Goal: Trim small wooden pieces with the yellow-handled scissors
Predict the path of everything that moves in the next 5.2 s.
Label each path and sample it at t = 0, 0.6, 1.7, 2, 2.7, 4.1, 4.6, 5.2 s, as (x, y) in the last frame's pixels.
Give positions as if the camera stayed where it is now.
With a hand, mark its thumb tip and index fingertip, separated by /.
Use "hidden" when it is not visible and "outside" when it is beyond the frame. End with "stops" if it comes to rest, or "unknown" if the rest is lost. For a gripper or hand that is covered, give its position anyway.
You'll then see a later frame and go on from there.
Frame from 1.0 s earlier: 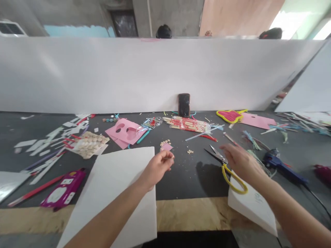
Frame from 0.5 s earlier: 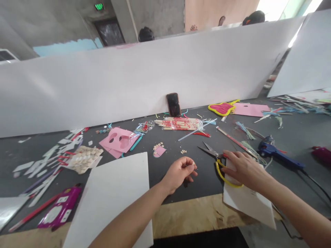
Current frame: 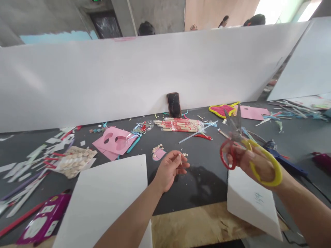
scissors with yellow and red handles: (241, 141) (193, 157) (192, 163) stops
right hand: (239, 149)/(225, 141) (192, 163)/(190, 151) (190, 169)/(187, 155) (190, 169)/(189, 157) (188, 175)/(188, 155) (188, 178)/(188, 158) (189, 170)/(190, 161) (189, 174)/(189, 158)

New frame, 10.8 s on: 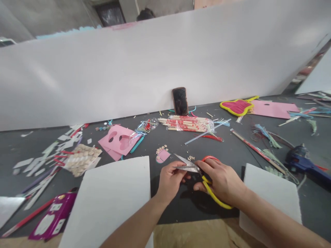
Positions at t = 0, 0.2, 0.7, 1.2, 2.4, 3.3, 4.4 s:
right hand: (196, 182)/(196, 166) (197, 179)/(199, 169) (194, 184)/(196, 162) (196, 181)/(196, 166) (196, 183)/(197, 168) (193, 188)/(194, 164) (193, 190)/(195, 164)

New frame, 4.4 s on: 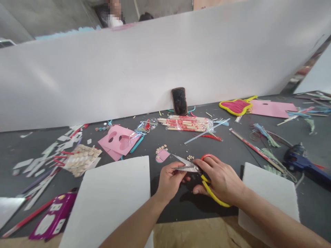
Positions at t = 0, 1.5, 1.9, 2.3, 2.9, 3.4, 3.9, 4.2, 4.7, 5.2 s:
right hand: (193, 189)/(194, 163) (195, 185)/(194, 160) (201, 175)/(196, 157) (200, 177)/(202, 164) (200, 177)/(205, 172) (202, 176)/(205, 174) (195, 185)/(204, 169) (197, 180)/(204, 170) (199, 178)/(204, 174) (198, 179)/(204, 169)

